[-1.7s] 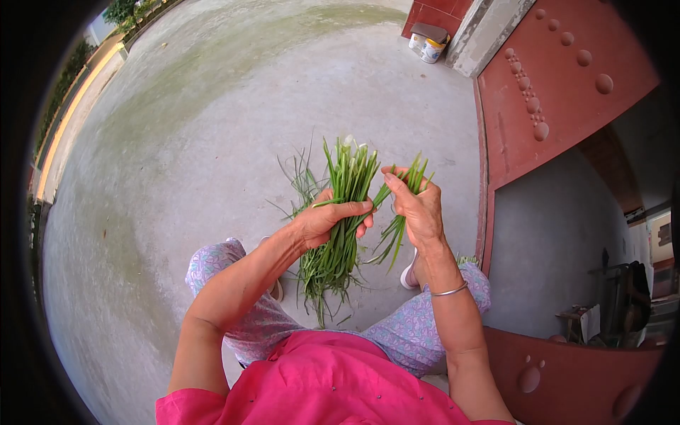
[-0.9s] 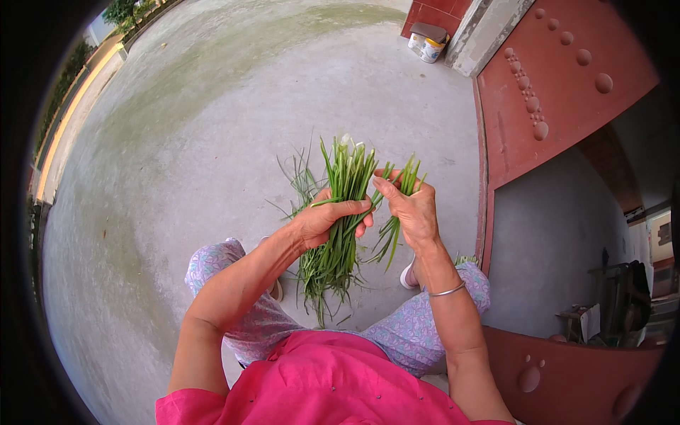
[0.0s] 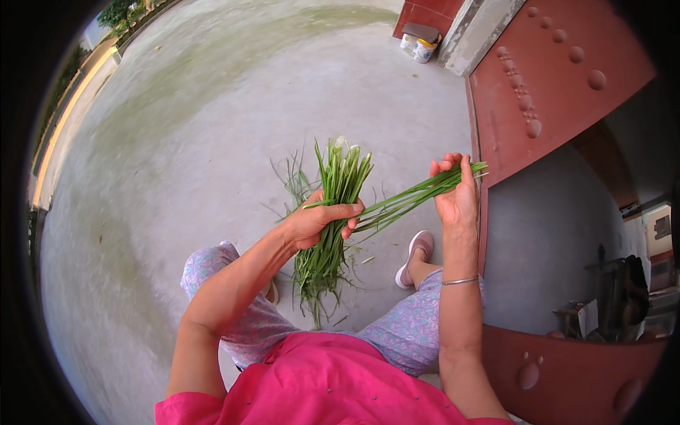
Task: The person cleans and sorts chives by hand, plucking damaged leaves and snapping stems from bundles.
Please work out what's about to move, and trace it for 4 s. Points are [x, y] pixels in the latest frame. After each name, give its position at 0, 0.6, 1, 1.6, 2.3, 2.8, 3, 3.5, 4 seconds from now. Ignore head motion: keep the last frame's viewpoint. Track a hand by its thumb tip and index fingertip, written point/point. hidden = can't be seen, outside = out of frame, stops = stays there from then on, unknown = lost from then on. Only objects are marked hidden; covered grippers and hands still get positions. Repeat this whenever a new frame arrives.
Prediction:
large bunch of green chives: [335, 209] [318, 194] [325, 201] [335, 209] [336, 217] [335, 211] stops
small bunch of green chives: [423, 191] [450, 195] [439, 199] [403, 205] [370, 208] [379, 211] [381, 210] [378, 208] [391, 200]
left hand: [361, 206]/[361, 208] [341, 177]/[341, 181] [351, 190]/[351, 194] [364, 208]/[364, 209] [359, 213]/[358, 213] [362, 211]/[360, 210] [359, 198]/[360, 203] stops
right hand: [468, 156]/[454, 157] [511, 164]/[505, 162] [489, 157]/[480, 156] [389, 172]/[386, 177] [340, 209]/[339, 199] [356, 187]/[354, 190] [369, 179]/[364, 186] [362, 177]/[359, 184] [410, 159]/[395, 166]

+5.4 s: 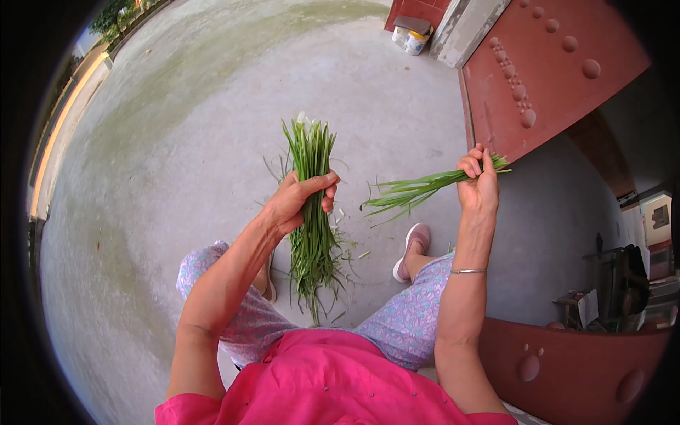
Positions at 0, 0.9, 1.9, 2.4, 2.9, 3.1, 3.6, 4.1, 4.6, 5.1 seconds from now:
large bunch of green chives: [312, 193] [318, 197] [322, 200] [322, 200] [321, 198] [321, 198] [325, 200] [322, 198] stops
small bunch of green chives: [438, 182] [440, 186] [381, 203] [384, 200] [380, 200] [379, 199] [376, 202] [375, 200] [395, 187] [423, 178]
left hand: [334, 175]/[335, 181] [342, 184]/[341, 189] [346, 185]/[354, 192] [346, 189]/[349, 192] [345, 186]/[349, 191] [345, 185]/[348, 189] [347, 188]/[351, 190] [345, 184]/[351, 185] [343, 184]/[347, 189] [338, 178]/[345, 184]
right hand: [487, 148]/[479, 144] [470, 140]/[464, 135] [364, 173]/[364, 175] [374, 158]/[369, 165] [370, 159]/[365, 167] [368, 160]/[364, 168] [359, 166]/[357, 170] [369, 159]/[362, 167] [416, 144]/[400, 148] [469, 141]/[463, 143]

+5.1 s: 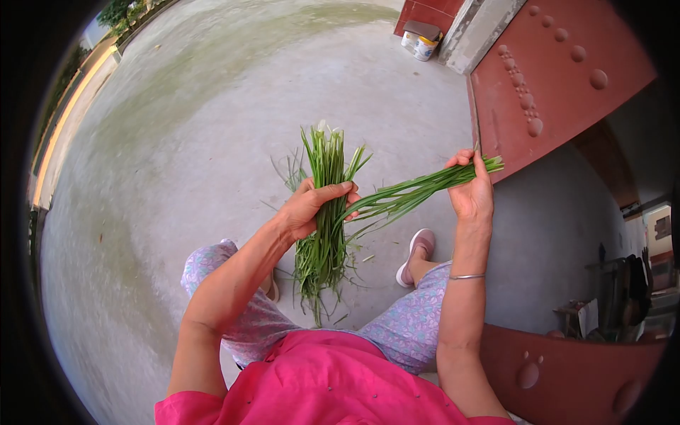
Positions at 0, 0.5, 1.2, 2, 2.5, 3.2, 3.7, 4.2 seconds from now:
large bunch of green chives: [329, 198] [321, 193] [310, 185] [314, 190] [326, 200] [329, 204] stops
small bunch of green chives: [430, 185] [448, 200] [455, 204] [491, 190] [403, 208] [387, 212] [378, 210] [375, 210]
left hand: [348, 183]/[354, 189] [339, 175]/[346, 180] [328, 162]/[334, 168] [338, 173]/[341, 177] [349, 187]/[353, 192] [354, 195]/[357, 198] [355, 196]/[358, 198] [349, 186]/[359, 184]
right hand: [477, 150]/[470, 152] [506, 156]/[503, 160] [518, 161]/[516, 163] [508, 154]/[490, 160] [395, 164]/[392, 166] [371, 174]/[370, 180] [362, 180]/[360, 184] [372, 170]/[359, 183]

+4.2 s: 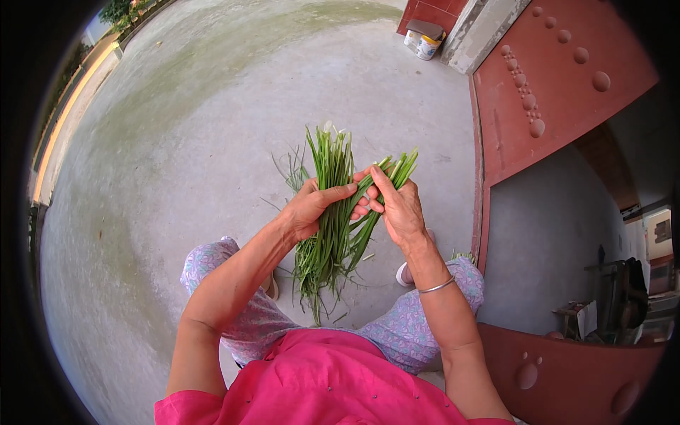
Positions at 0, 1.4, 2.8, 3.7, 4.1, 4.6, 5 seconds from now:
large bunch of green chives: [334, 200] [311, 180] [337, 210] [334, 202] [334, 201] [332, 199] [317, 186]
small bunch of green chives: [378, 208] [448, 191] [392, 205] [392, 206] [387, 203] [384, 202] [408, 191]
left hand: [352, 184]/[362, 182] [328, 159]/[334, 162] [367, 208]/[369, 211] [357, 185]/[365, 196] [358, 186]/[363, 194] [352, 179]/[361, 183] [331, 156]/[335, 160]
right hand: [376, 168]/[363, 181] [504, 151]/[495, 147] [388, 167]/[382, 169] [387, 167]/[382, 171] [384, 165]/[376, 166] [383, 164]/[368, 174] [430, 148]/[415, 151]

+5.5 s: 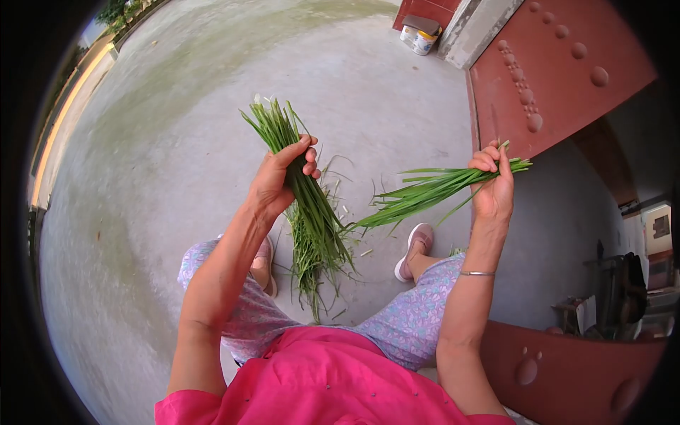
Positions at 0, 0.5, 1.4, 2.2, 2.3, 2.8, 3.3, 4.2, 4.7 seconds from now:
large bunch of green chives: [297, 173] [300, 176] [331, 202] [335, 207] [334, 206] [332, 208] [328, 209] [329, 207] [330, 204]
small bunch of green chives: [443, 186] [452, 201] [401, 204] [380, 208] [379, 208] [366, 207] [366, 209] [366, 209] [372, 208]
left hand: [307, 139]/[314, 141] [315, 144]/[321, 150] [362, 198]/[358, 198] [363, 207]/[359, 208] [361, 205]/[357, 206] [359, 206]/[357, 206] [355, 198]/[354, 197] [355, 202]/[355, 199] [356, 193]/[352, 198]
right hand: [505, 146]/[496, 143] [511, 150]/[502, 146] [402, 158]/[396, 165] [375, 170]/[374, 171] [378, 167]/[376, 173] [352, 188]/[362, 182] [343, 190]/[350, 194] [351, 184]/[354, 186] [363, 176]/[363, 178]

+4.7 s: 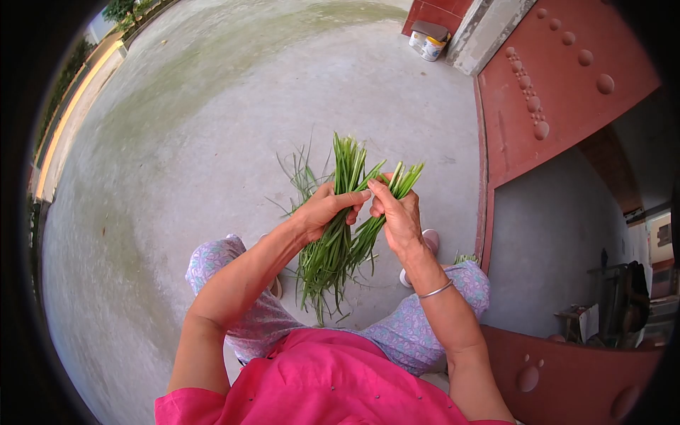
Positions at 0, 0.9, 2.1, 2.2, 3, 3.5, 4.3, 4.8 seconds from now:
large bunch of green chives: [341, 207] [342, 207] [344, 208] [344, 207] [342, 206] [335, 199] [323, 186] [337, 198]
small bunch of green chives: [382, 212] [387, 209] [398, 202] [397, 201] [413, 189] [445, 188] [462, 203] [436, 206]
left hand: [367, 197]/[362, 202] [369, 196]/[364, 194] [371, 205]/[363, 202] [372, 205]/[365, 200] [371, 202]/[363, 203] [362, 190]/[357, 191] [343, 165]/[339, 170] [363, 188]/[363, 190]
right hand: [374, 181]/[374, 183] [393, 170]/[382, 171] [404, 165]/[396, 164] [399, 166]/[390, 167] [446, 154]/[432, 157] [509, 160]/[500, 157] [526, 160]/[515, 157] [464, 155]/[452, 150]

